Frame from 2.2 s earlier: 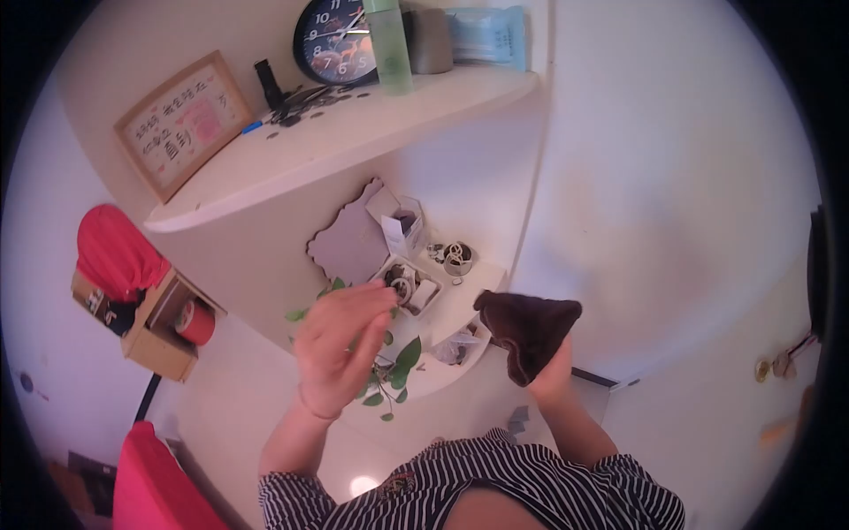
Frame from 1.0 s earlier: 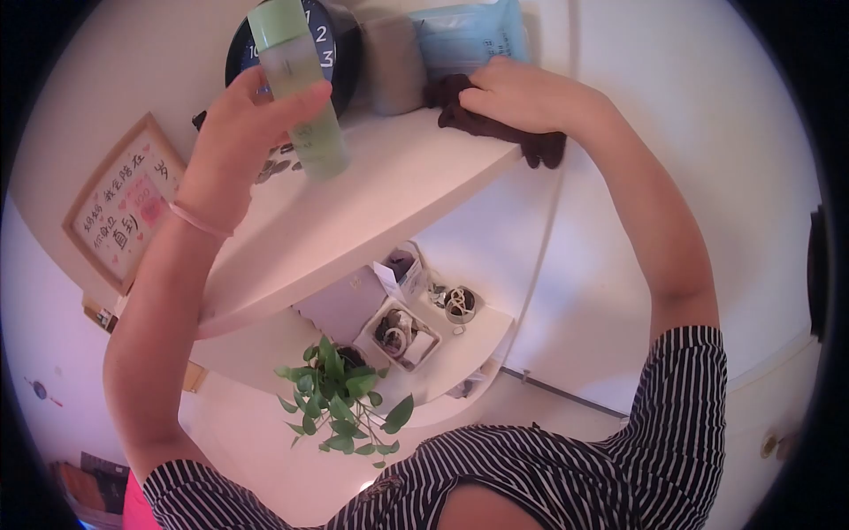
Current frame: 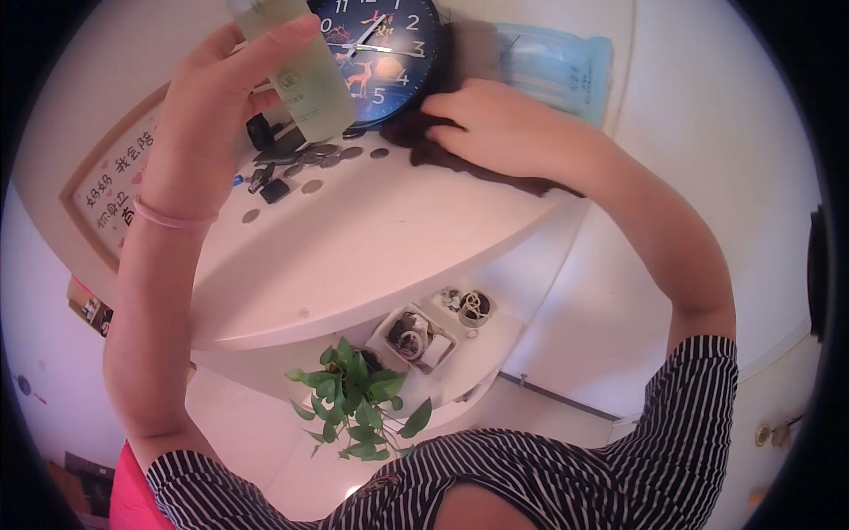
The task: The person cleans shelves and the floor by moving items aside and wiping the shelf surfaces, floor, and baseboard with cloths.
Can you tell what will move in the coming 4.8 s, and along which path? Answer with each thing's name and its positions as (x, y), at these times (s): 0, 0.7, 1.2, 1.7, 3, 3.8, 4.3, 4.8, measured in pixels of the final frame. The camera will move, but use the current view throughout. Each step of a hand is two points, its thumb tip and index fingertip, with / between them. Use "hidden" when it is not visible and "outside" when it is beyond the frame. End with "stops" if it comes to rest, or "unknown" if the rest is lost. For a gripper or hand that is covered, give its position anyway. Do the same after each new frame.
dark brown cloth: (464, 156) (550, 221) (576, 199) (587, 190) (532, 203) (434, 227) (366, 270) (259, 266)
green bottle: (299, 64) (283, 52) (424, 57) (464, 78) (446, 59) stops
pile of coins and keys: (302, 166) (302, 166) (302, 166) (302, 166) (289, 183) (314, 147) (297, 147) (297, 147)
left hand: (293, 25)/(300, 22) (264, 23)/(283, 19) (447, 39)/(427, 35) (502, 72)/(453, 59) (359, 145)/(370, 141) (292, 172)/(313, 164) (99, 221)/(115, 191) (120, 470)/(116, 458)
right hand: (443, 134)/(450, 123) (496, 154)/(496, 148) (554, 158)/(537, 148) (580, 145)/(581, 143) (531, 169)/(517, 152) (363, 188)/(346, 173) (303, 227)/(293, 214) (189, 239)/(196, 228)

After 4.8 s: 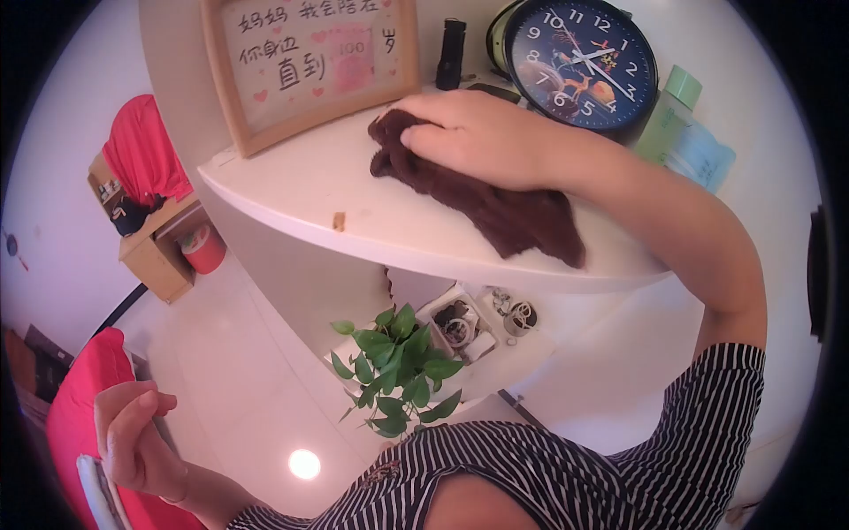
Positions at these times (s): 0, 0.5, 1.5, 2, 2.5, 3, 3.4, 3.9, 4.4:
dark brown cloth: (484, 201) (330, 256) (336, 267) (333, 279) (468, 320) (481, 277) (616, 285) (546, 295) (253, 193)
wooden picture frame: (316, 56) (316, 56) (355, 63) (429, 105) (322, 52) (329, 51) (338, 56) stops
left hand: (136, 408)/(140, 392) (158, 421)/(157, 411) (164, 72)/(153, 51) (339, 123)/(397, 80) (239, 64)/(245, 75) (244, 49)/(254, 61) (216, 72)/(225, 79) (127, 354)/(142, 341) (214, 369)/(232, 363)
right hand: (414, 132)/(401, 126) (250, 202)/(236, 186) (248, 235)/(238, 232) (259, 240)/(243, 242) (350, 289)/(329, 285) (522, 328)/(491, 329) (634, 311)/(618, 308) (544, 296)/(516, 204) (255, 239)/(231, 221)

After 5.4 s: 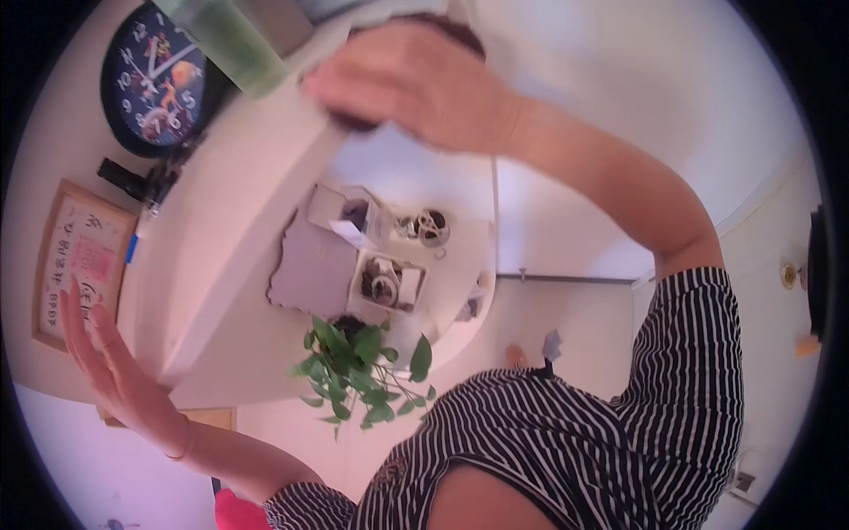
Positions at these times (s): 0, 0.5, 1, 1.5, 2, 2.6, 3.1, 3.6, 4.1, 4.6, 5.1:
dark brown cloth: (405, 60) (480, 130) (478, 250) (468, 253) (463, 245) stops
small silvery packet: (405, 228) (405, 228) (405, 228) (405, 228) (405, 228) (405, 227) (374, 252) hidden hidden hidden hidden
left hand: (88, 313)/(71, 285) (103, 310)/(90, 287) (109, 312)/(99, 296) (445, 274)/(441, 265) (439, 265)/(436, 258) (409, 233)/(406, 221) (363, 243)/(358, 240) (385, 247)/(379, 240) (400, 231)/(396, 223) (392, 246)/(386, 240) (437, 250)/(433, 244)
right hand: (370, 102)/(318, 89) (468, 97)/(458, 84) (465, 230)/(471, 216) (466, 257)/(457, 246) stops

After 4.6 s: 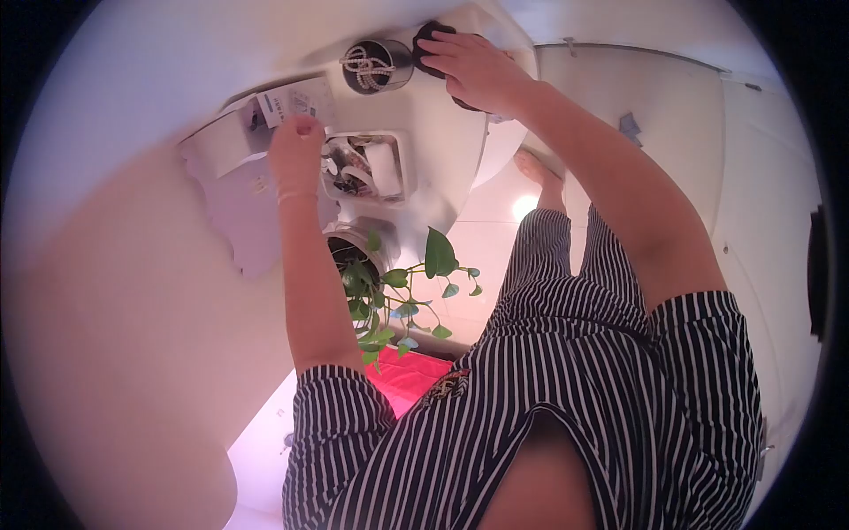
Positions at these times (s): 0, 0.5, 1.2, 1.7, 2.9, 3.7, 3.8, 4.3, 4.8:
dark brown cloth: (439, 55) (440, 57) (354, 81) (454, 78) (464, 100) (476, 61) (463, 74) (453, 138) (415, 126)
metal cup with white cord: (377, 66) (376, 66) (306, 142) (327, 93) (301, 178) (320, 80) (320, 78) (340, 106) hidden
white tray of odds and ends: (365, 166) (365, 166) (365, 166) (365, 166) (389, 108) (372, 96) (372, 96) (372, 96) hidden
left hand: (321, 125)/(311, 119) (394, 88)/(383, 81) (328, 160)/(314, 165) (346, 114)/(332, 116) (322, 201)/(311, 204) (340, 96)/(328, 94) (339, 100)/(320, 91) (509, 278)/(517, 261) (519, 341)/(519, 326)

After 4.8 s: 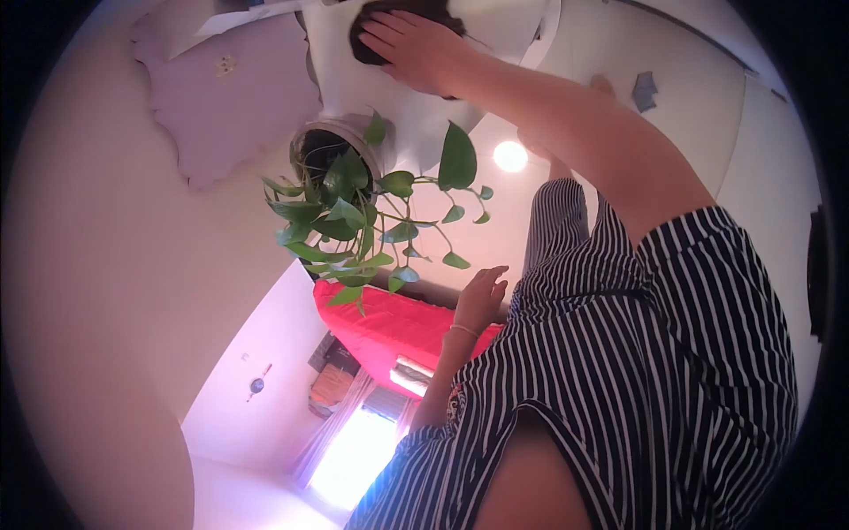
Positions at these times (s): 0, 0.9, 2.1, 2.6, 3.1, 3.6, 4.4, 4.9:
dark brown cloth: (398, 29) (537, 62) (499, 45) (441, 55) (413, 54) (350, 58) (362, 71) (345, 79)
left hand: (502, 284)/(502, 267) (447, 261)/(445, 253) (438, 259)/(437, 253) unknown
right hand: (385, 66)/(362, 34) (557, 80)/(541, 83) (491, 80)/(472, 66) (440, 76)/(417, 70) (427, 78)/(388, 76) (361, 81)/(334, 63) (374, 90)/(345, 77) (361, 106)/(339, 105)

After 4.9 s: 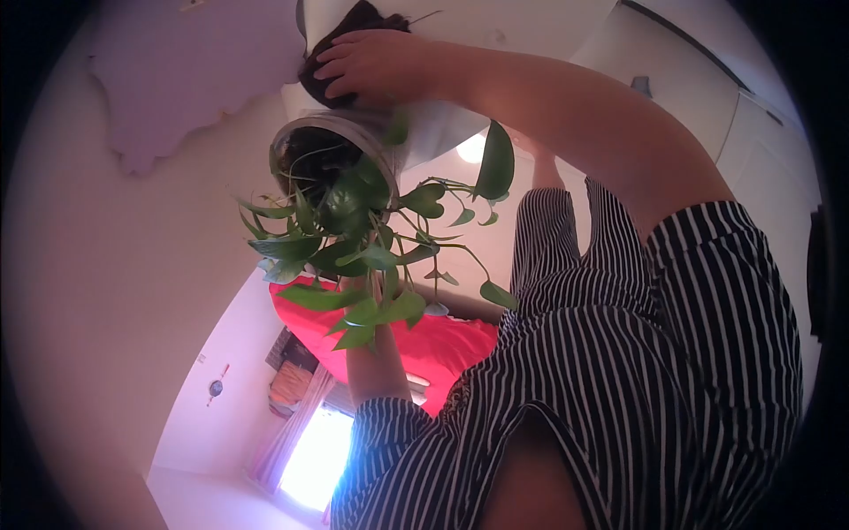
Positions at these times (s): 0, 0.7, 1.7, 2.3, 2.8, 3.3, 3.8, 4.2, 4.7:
dark brown cloth: (348, 56) (430, 48) (527, 24) (485, 17) (436, 25) outside (565, 139) (647, 120) (670, 101)
potted pothos plant: (338, 185) (340, 181) (314, 152) (310, 136) (347, 146) stops
left hand: (322, 237)/(329, 223) (325, 236)/(331, 223) (309, 215)/(316, 202) (299, 206)/(306, 192) (350, 225)/(359, 210) (501, 246)/(503, 238) (566, 195)/(564, 187) (594, 102)/(596, 93) (624, 70)/(625, 63)
right hand: (363, 92)/(334, 88) (437, 93)/(397, 79) (548, 56)/(517, 44) (492, 52)/(471, 33) (453, 64)/(427, 56) (577, 2)/outside (581, 148)/(558, 126) (653, 107)/(636, 106) (682, 94)/(668, 83)

